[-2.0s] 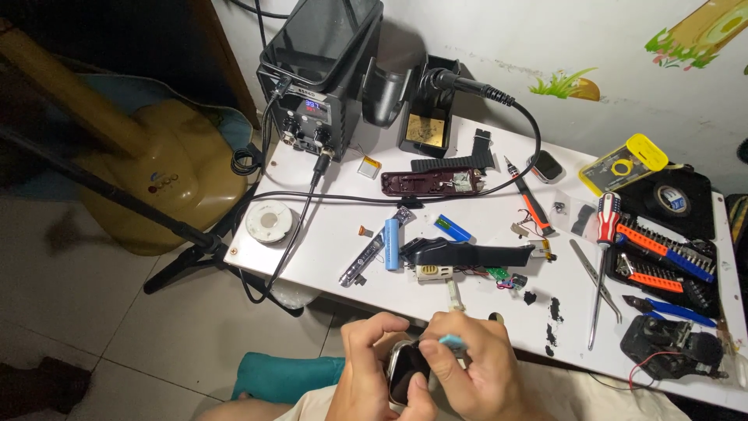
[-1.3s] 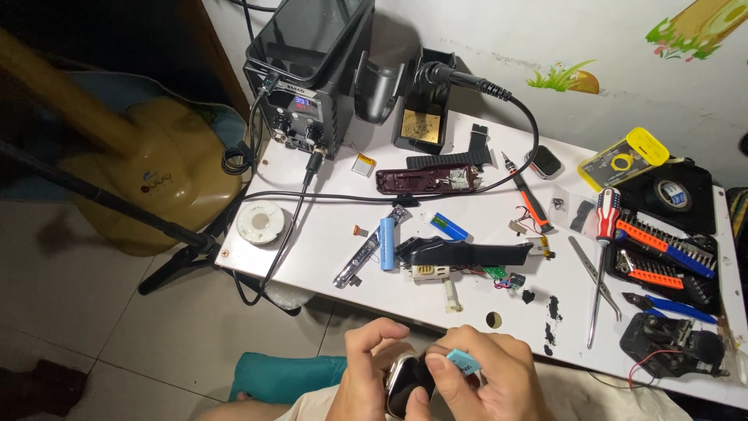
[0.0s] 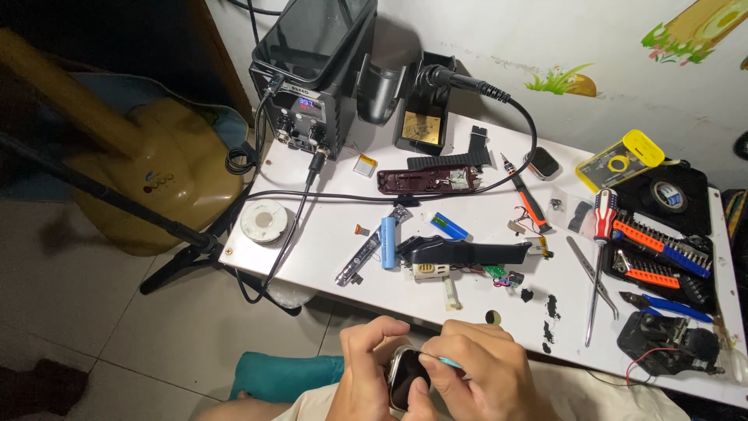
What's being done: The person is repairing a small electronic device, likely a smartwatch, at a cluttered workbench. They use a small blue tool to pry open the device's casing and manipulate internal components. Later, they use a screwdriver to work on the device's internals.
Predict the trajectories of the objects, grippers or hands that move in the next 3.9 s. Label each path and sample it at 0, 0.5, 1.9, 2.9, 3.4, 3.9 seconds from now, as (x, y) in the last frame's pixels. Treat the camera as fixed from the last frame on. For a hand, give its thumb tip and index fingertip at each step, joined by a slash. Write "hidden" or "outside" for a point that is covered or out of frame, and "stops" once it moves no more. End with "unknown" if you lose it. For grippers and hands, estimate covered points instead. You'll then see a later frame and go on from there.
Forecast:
silver smartwatch body: (408, 377) (411, 378) (411, 369) (379, 364) (410, 339) (433, 358)
small blue pry tool with metal blade: (449, 363) (454, 337) (484, 276) (541, 298) (488, 336) (475, 344)
left hand: (421, 371)/(400, 327) (421, 379)/(405, 329) (421, 371)/(403, 327) (361, 391)/(389, 332) (409, 367)/(403, 309) (423, 353)/(421, 336)
right hand: (428, 357)/(429, 355) (432, 338)/(441, 358) (444, 313)/(446, 324) (524, 308)/(559, 246) (467, 339)/(470, 330) (475, 376)/(463, 364)

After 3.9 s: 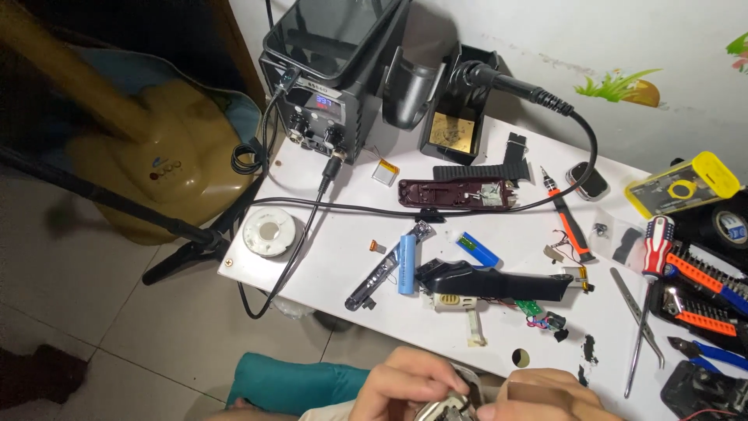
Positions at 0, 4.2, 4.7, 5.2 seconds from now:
silver smartwatch body: (448, 410) outside stops
small blue pry tool with metal blade: (496, 391) outside outside outside
right hand: outside/(480, 412) outside outside outside

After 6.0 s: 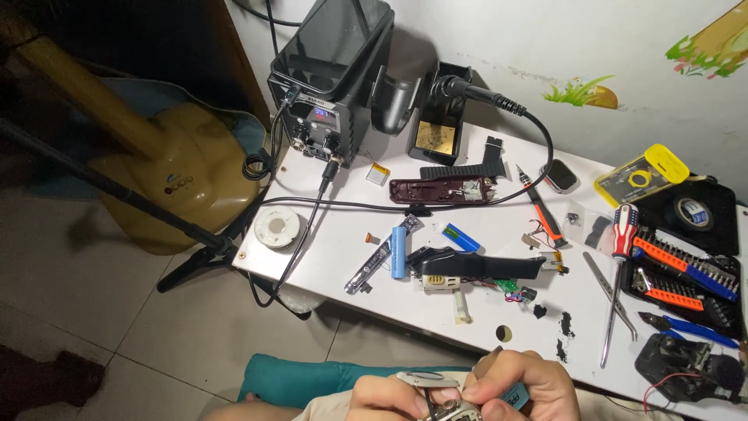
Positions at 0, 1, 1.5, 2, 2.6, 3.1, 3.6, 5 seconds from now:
silver smartwatch body: (451, 412) (444, 416) (442, 414) (434, 399) (413, 379) (384, 369) (365, 352) (383, 364)
small blue pry tool with metal blade: (510, 393) (521, 417) (524, 399) outside (518, 349) (526, 304) (598, 275) (569, 288)
screwdriver with American flag handle: (621, 256) (621, 256) (621, 256) (621, 256) (621, 256) (621, 256) (621, 256) (616, 241)
left hand: (467, 407)/outside outside/(410, 398) (408, 420)/(431, 391) (434, 414)/(411, 382) (415, 409)/(400, 366) (362, 386)/(397, 341) (340, 360)/(379, 337) (364, 355)/(399, 349)
right hand: (484, 398)/(472, 395) outside/(482, 407) outside/(483, 420) (444, 402)/(439, 410) (415, 409)/(422, 399) (495, 314)/(515, 273) (579, 293)/(605, 229) (604, 279)/(610, 244)

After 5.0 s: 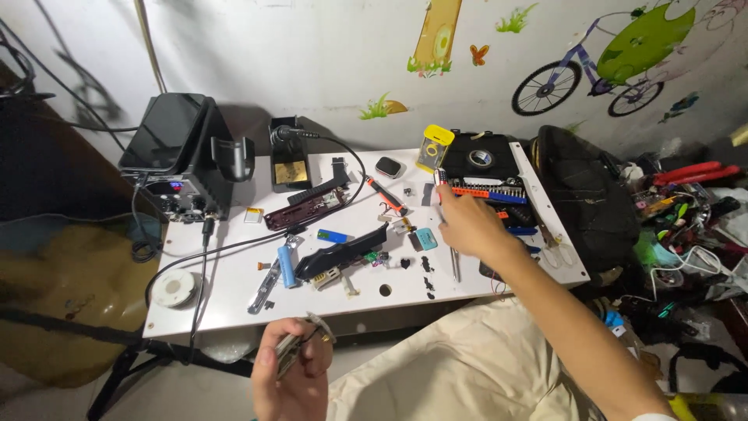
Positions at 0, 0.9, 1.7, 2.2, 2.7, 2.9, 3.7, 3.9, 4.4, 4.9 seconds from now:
silver smartwatch body: (292, 349) (335, 351) (346, 358) (352, 366) (351, 420) outside outside outside outside (385, 397)
screwdriver with American flag handle: (443, 195) (375, 248) (309, 288) (335, 315) (349, 351) (352, 355) (435, 349) (424, 350) (487, 371) (480, 327)
left hand: (273, 347)/(303, 333) (307, 335)/(345, 326) (326, 350)/(353, 341) (340, 375)/(360, 356) outside/(369, 385) outside/(382, 392) (411, 406)/(416, 406) outside/(410, 401) (378, 410)/(395, 399) (382, 385)/(396, 382)
right hand: (446, 224)/(442, 199) (407, 242)/(383, 263) (371, 257)/(349, 279) (417, 284)/(387, 302) (477, 295)/(443, 318) (495, 302)/(450, 322) (551, 320)/(509, 335) (545, 320)/(502, 332) (601, 346)/(597, 351) (553, 319)/(570, 341)

